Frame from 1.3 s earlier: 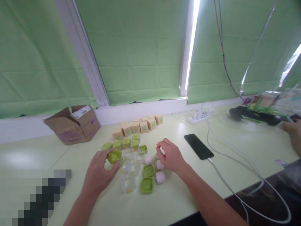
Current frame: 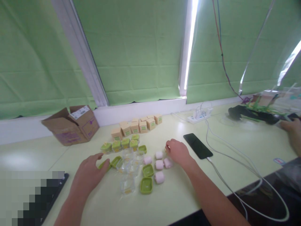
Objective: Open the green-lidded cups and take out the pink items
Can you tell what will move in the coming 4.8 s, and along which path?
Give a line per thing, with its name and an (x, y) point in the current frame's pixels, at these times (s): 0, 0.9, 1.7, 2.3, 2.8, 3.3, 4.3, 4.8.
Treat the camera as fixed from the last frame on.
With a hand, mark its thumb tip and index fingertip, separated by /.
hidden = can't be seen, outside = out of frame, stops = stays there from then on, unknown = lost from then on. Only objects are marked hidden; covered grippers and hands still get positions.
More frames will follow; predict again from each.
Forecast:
green square lid: (134, 143) (134, 143) (132, 145) (133, 141) (140, 166) (136, 169) (143, 156) (144, 156)
clear plastic cup: (135, 148) (135, 148) (134, 147) (133, 147) (137, 173) (133, 172) (135, 175) (131, 177)
left hand: (108, 160)/(103, 156) (128, 166)/(127, 169) (127, 167)/(127, 170) (127, 166)/(127, 169) (137, 177)/(135, 158) (137, 176)/(136, 159) (134, 180)/(136, 164) (131, 182)/(136, 166)
right hand: (168, 146)/(169, 149) (146, 157)/(147, 155) (135, 149)/(134, 144) (133, 148)/(133, 139) (142, 179)/(136, 162) (140, 170)/(137, 169) (149, 154)/(145, 153) (150, 153)/(146, 153)

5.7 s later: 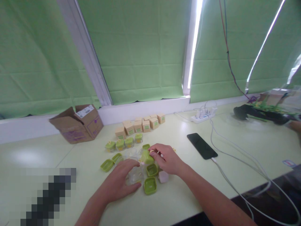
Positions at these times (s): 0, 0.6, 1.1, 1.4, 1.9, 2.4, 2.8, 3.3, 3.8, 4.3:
green square lid: (148, 157) (147, 167) (148, 169) (141, 165) (139, 164) (139, 165) (138, 165) (139, 165) (139, 165) (139, 163)
pink cylinder: hidden (143, 174) (143, 174) (142, 168) (144, 164) (143, 166) (142, 167) (142, 166) (146, 163) (161, 142)
left hand: (137, 182)/(140, 166) (135, 171)/(144, 161) (138, 177)/(145, 167) (138, 174)/(140, 161) (138, 171)/(140, 157) (137, 169)/(141, 159) (137, 169)/(142, 160) (136, 169)/(140, 158) (139, 170)/(141, 157) (139, 168)/(137, 156)
right hand: (152, 153)/(149, 154) (146, 159)/(147, 164) (145, 160)/(143, 166) (142, 172)/(140, 157) (142, 176)/(139, 158) (140, 178)/(139, 160) (139, 175)/(138, 165) (139, 173)/(139, 163) (142, 172)/(142, 160) (159, 145)/(158, 138)

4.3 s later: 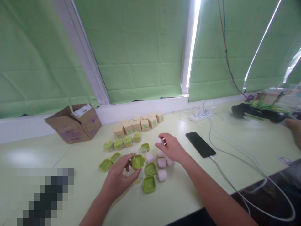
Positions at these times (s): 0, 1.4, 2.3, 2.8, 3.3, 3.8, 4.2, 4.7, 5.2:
green square lid: (137, 162) (138, 164) (140, 166) (140, 166) (139, 165) (140, 166) (144, 169) (147, 169) (147, 168)
pink cylinder: (159, 141) hidden hidden hidden hidden hidden (153, 150) stops
small yellow clip: (137, 163) hidden hidden hidden hidden (146, 151) (164, 141) (169, 147) hidden
left hand: (137, 167)/(136, 155) (139, 170)/(138, 156) (141, 172)/(141, 160) (140, 170)/(141, 158) (139, 170)/(140, 158) (139, 172)/(139, 160) (142, 175)/(144, 162) (144, 176)/(146, 162) (134, 165)/(135, 164)
right hand: (157, 145)/(157, 137) (142, 165)/(142, 164) (143, 166)/(147, 167) (142, 166)/(145, 165) (143, 165)/(144, 165) (151, 151)/(148, 150) (165, 138)/(164, 141) (171, 145)/(169, 146) (165, 140)/(164, 142)

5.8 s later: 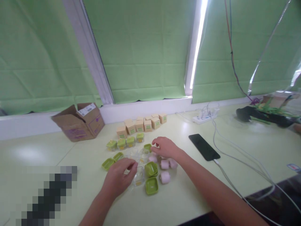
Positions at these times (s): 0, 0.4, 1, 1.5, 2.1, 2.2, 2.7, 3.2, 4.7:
green square lid: (140, 136) (140, 136) (139, 135) (147, 159) (144, 165) (144, 165) (147, 164) (154, 151) (149, 167)
clear plastic cup: (140, 140) (140, 140) (139, 140) (145, 166) (139, 168) (139, 168) (138, 174) (138, 186) (141, 192)
pink cylinder: hidden hidden hidden hidden hidden hidden hidden (150, 158) (144, 173)
left hand: (135, 164)/(135, 169) (134, 165)/(133, 170) (134, 165)/(134, 167) (141, 170)/(140, 156) (141, 173)/(142, 158) (142, 174)/(142, 158) (140, 176)/(141, 159) (137, 194)/(142, 184) (140, 178)/(143, 164)
right hand: (152, 147)/(153, 145) (139, 142)/(141, 133) (138, 141)/(140, 134) (146, 171)/(142, 153) (145, 169)/(140, 168) (146, 168)/(141, 167) (148, 162)/(145, 163) (157, 146)/(154, 148) (150, 157)/(145, 162)

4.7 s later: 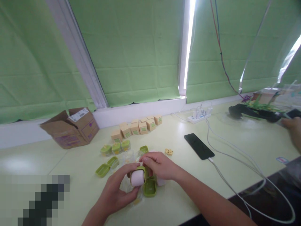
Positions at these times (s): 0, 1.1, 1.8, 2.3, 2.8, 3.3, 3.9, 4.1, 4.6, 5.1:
green square lid: (141, 172) (134, 169) (134, 169) (135, 170) (135, 166) (135, 167) (136, 167) (136, 167) (138, 169) (139, 174)
pink cylinder: (137, 178) (138, 171) (137, 173) (141, 167) (152, 153) (165, 167) hidden hidden hidden hidden
left hand: (134, 184)/(137, 169) (133, 174)/(136, 161) (132, 174)/(138, 162) (135, 176)/(138, 160) (133, 174)/(134, 159) (133, 173)/(134, 159) (133, 174)/(134, 160) (133, 174)/(134, 160) (135, 176)/(136, 162) (138, 179)/(140, 165)
right hand: (143, 161)/(139, 167) (135, 186)/(135, 165) (136, 178)/(137, 171) (140, 175)/(138, 164) (151, 157)/(147, 149) (163, 174)/(164, 167) (169, 183)/(171, 172) (169, 181)/(171, 172) (147, 171)/(147, 170) (142, 173)/(143, 172)

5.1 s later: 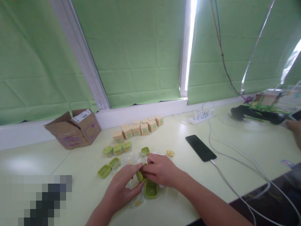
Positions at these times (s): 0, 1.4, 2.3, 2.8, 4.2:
green square lid: (141, 175) (140, 175) (140, 176) (141, 177) (149, 185)
left hand: (140, 180)/(142, 166) (139, 181)/(143, 167) (138, 182)/(141, 169) (137, 183)/(141, 170) (142, 194)/(150, 179)
right hand: (144, 174)/(145, 173) (142, 175)/(147, 174) (146, 178)/(150, 180) (149, 179)/(150, 181) (171, 153)/(172, 153)

